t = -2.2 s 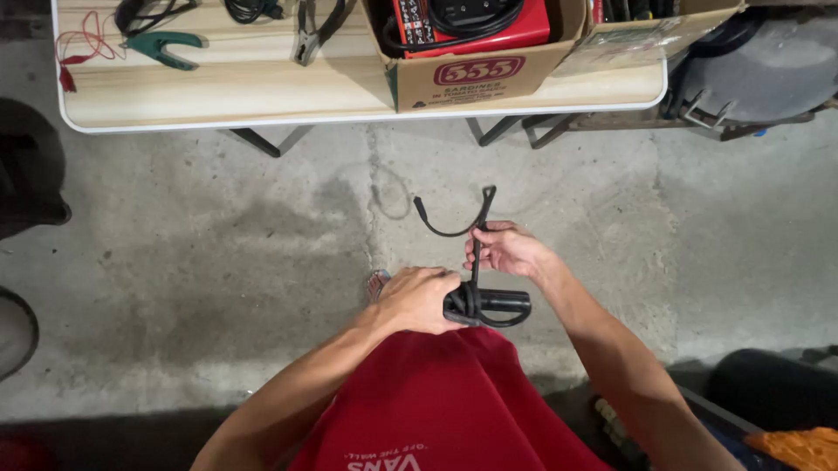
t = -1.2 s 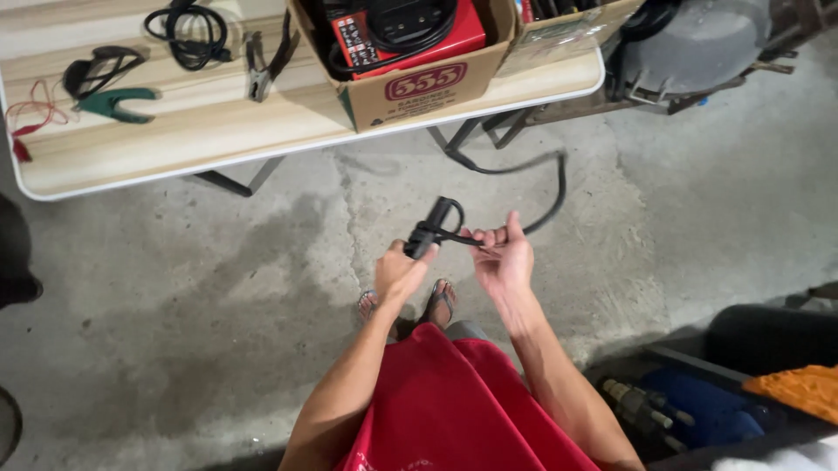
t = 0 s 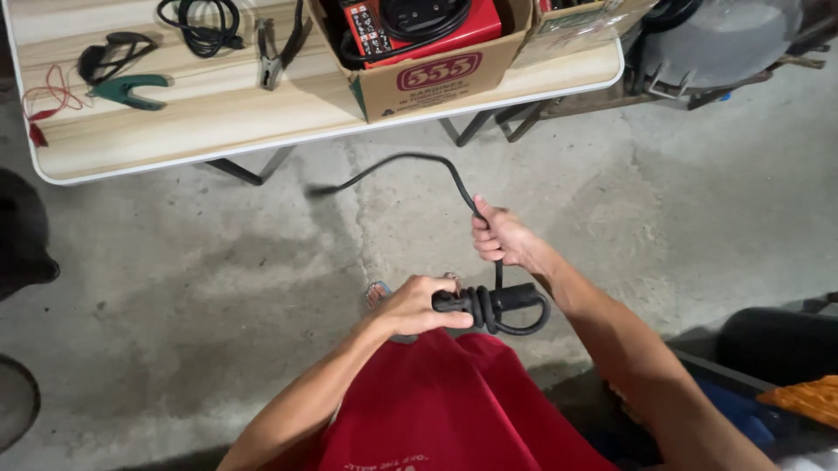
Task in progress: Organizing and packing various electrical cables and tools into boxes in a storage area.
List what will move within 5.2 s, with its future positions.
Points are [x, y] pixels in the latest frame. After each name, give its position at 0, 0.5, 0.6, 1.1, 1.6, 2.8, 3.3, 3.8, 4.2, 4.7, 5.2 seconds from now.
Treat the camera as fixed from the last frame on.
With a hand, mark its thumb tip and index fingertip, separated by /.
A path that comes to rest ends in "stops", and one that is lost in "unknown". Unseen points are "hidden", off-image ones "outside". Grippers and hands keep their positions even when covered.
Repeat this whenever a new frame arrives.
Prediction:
thick black welding cable with electrode holder: [479, 305] [469, 301] [469, 295] [449, 254] [432, 222] [442, 233] [449, 237] [461, 229] [461, 266] [455, 289] [429, 275]
left hand: [464, 322]/[455, 302] [465, 319]/[454, 299] [465, 314]/[457, 292] [455, 269]/[428, 266] [433, 236]/[408, 238] [418, 259]/[416, 234] [444, 260]/[428, 229] [454, 240]/[435, 244] [444, 261]/[441, 273] [435, 300]/[415, 290] [418, 291]/[403, 275]
right hand: [479, 195]/[488, 225] [467, 193]/[481, 225] [480, 185]/[485, 223] [552, 215]/[526, 227] [514, 247]/[504, 218] [495, 235]/[484, 246] [488, 240]/[487, 253] [487, 266]/[491, 282] [467, 292]/[464, 280] [460, 266]/[460, 261] [468, 256]/[472, 248]

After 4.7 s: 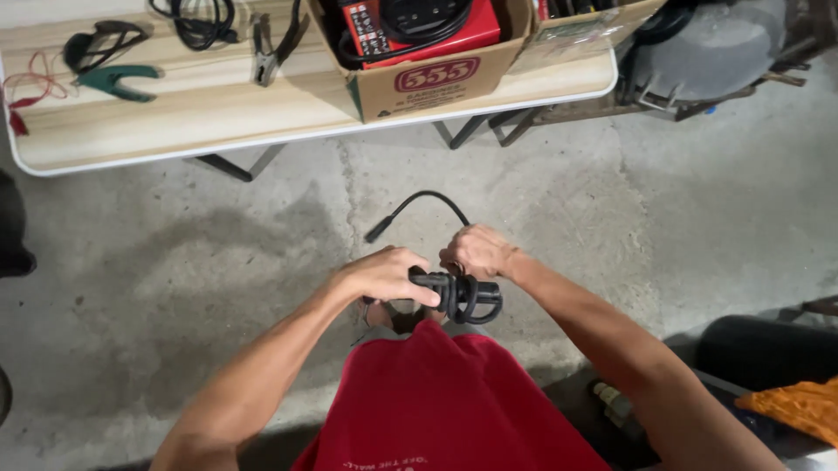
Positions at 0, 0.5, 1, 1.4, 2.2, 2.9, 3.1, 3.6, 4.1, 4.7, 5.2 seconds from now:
thick black welding cable with electrode holder: [450, 292] [424, 277] [421, 230] [410, 214] [435, 257] [432, 272] [442, 302] [391, 262] [405, 240] [434, 283] [446, 290]
left hand: [430, 302]/[410, 292] [412, 293]/[398, 276] [422, 253]/[395, 240] [399, 228]/[381, 242] [408, 261]/[404, 276] [408, 272]/[406, 287] [422, 308]/[406, 307] [378, 279]/[357, 282] [387, 258]/[380, 268] [415, 298]/[391, 292] [423, 305]/[401, 301]
right hand: [456, 269]/[456, 263] [464, 259]/[467, 251] [452, 222]/[462, 226] [470, 245]/[472, 249] [467, 274]/[462, 264] [453, 274]/[461, 264] [466, 256]/[463, 248] [471, 199]/[487, 207] [443, 241]/[441, 232] [458, 222]/[475, 233] [438, 220]/[445, 226]

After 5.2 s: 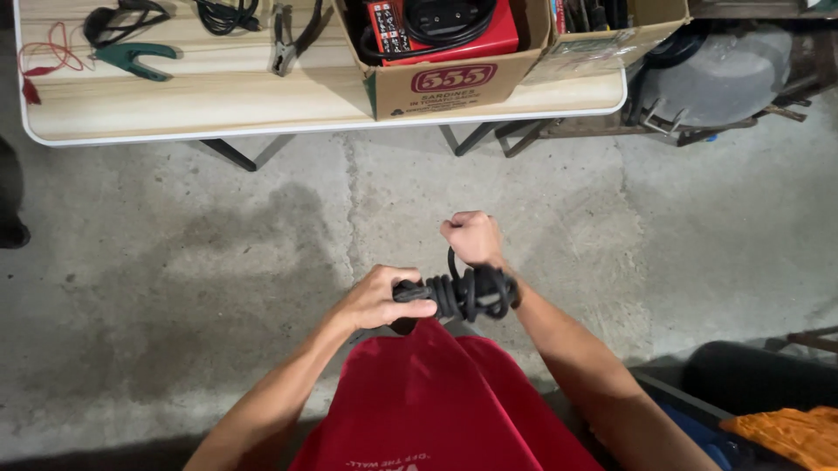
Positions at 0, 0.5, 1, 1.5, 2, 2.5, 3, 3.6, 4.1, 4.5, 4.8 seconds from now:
thick black welding cable with electrode holder: [452, 296] [437, 303] [433, 289] [429, 266] [424, 263] [437, 271] [436, 274] [434, 286] [439, 276] [440, 272] [430, 281]
left hand: [430, 310]/[407, 304] [424, 318]/[410, 303] [425, 311]/[409, 289] [421, 283]/[395, 282] [415, 280]/[392, 275] [419, 282]/[394, 289] [420, 285]/[411, 293] [419, 287]/[417, 303] [430, 274]/[427, 294] [434, 282]/[416, 291] [430, 282]/[428, 280]
right hand: [446, 224]/[452, 230] [439, 260]/[456, 258] [466, 255]/[474, 266] [465, 234]/[464, 246] [461, 243]/[461, 249] [467, 205]/[471, 227] [470, 200]/[479, 205] [452, 239]/[443, 224] [468, 224]/[466, 203] [469, 222]/[470, 204] [435, 220]/[431, 202]

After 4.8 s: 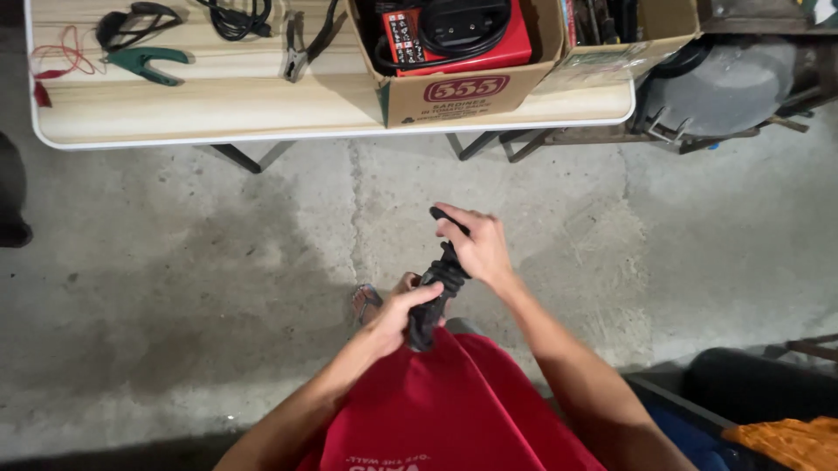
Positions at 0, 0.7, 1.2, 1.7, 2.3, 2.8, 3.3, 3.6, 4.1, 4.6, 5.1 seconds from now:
thick black welding cable with electrode holder: [437, 284] [423, 281] [424, 284] [429, 292] [427, 307] [419, 308] [417, 294] [417, 291] [426, 274] [430, 261] [428, 257]
left hand: [438, 285]/[435, 283] [435, 300]/[413, 240] [425, 308]/[428, 265] [424, 305]/[435, 269] [401, 309]/[435, 280] [387, 312]/[427, 285] [399, 300]/[432, 274] [404, 302]/[430, 274] [424, 296]/[444, 263] stops
right hand: [444, 224]/[440, 205] [417, 235]/[403, 226] [433, 232]/[419, 215] [436, 226]/[436, 240] [453, 238]/[449, 245] [456, 283]/[451, 251] [454, 281]/[448, 253] [459, 279]/[449, 252] [452, 241]/[448, 242] [444, 251]/[456, 226] [454, 248]/[454, 227]

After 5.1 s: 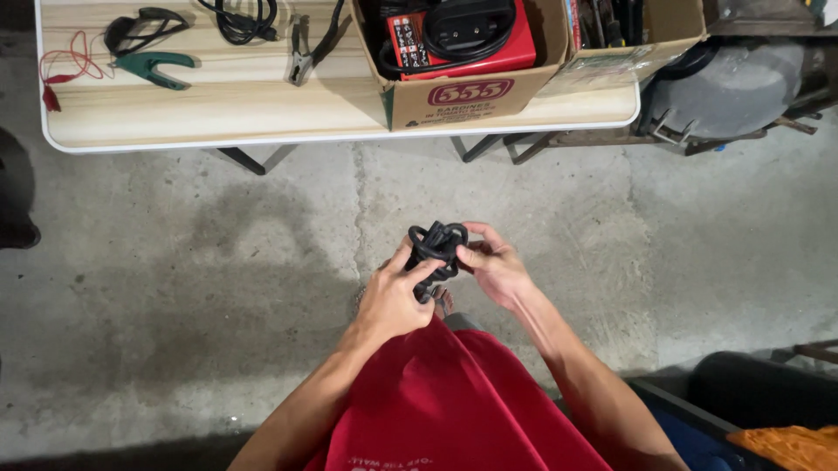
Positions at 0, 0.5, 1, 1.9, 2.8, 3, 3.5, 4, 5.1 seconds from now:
thick black welding cable with electrode holder: [433, 258] [431, 259] [424, 253] [431, 271] [477, 277] [499, 242] [518, 133] outside outside
left hand: [431, 295]/[444, 261] [437, 295]/[440, 262] [436, 297]/[438, 261] [413, 285]/[419, 241] [486, 248]/[493, 239] [458, 179]/[494, 215] [503, 145]/[491, 119] outside outside
right hand: [460, 248]/[459, 228] [454, 245]/[460, 236] [451, 245]/[456, 232] [466, 271]/[467, 234] [496, 308]/[477, 225] [507, 264]/[495, 229] [530, 142]/[518, 135] outside outside

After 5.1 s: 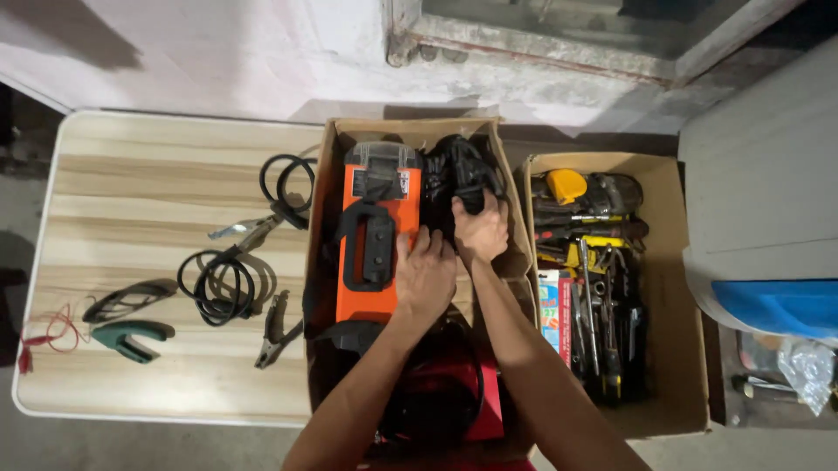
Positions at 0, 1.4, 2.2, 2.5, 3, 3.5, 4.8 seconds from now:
thick black welding cable with electrode holder: [465, 177] [435, 197] stops
coiled black cable with silver ground clamp: [220, 280] [220, 280] [215, 286] [208, 290] [199, 289] [177, 289] [341, 442]
left hand: [444, 264]/[441, 249] [87, 354]/[97, 346] [196, 319]/[197, 307] [185, 317]/[185, 302] [184, 313]/[161, 299] [129, 302]/[108, 285] [272, 418]/[257, 334]
right hand: [454, 200]/[485, 188] [185, 294]/[191, 287] [228, 299]/[244, 284] [229, 293]/[245, 273] [191, 255]/[205, 262] [177, 259]/[183, 265] [343, 427]/[345, 437]

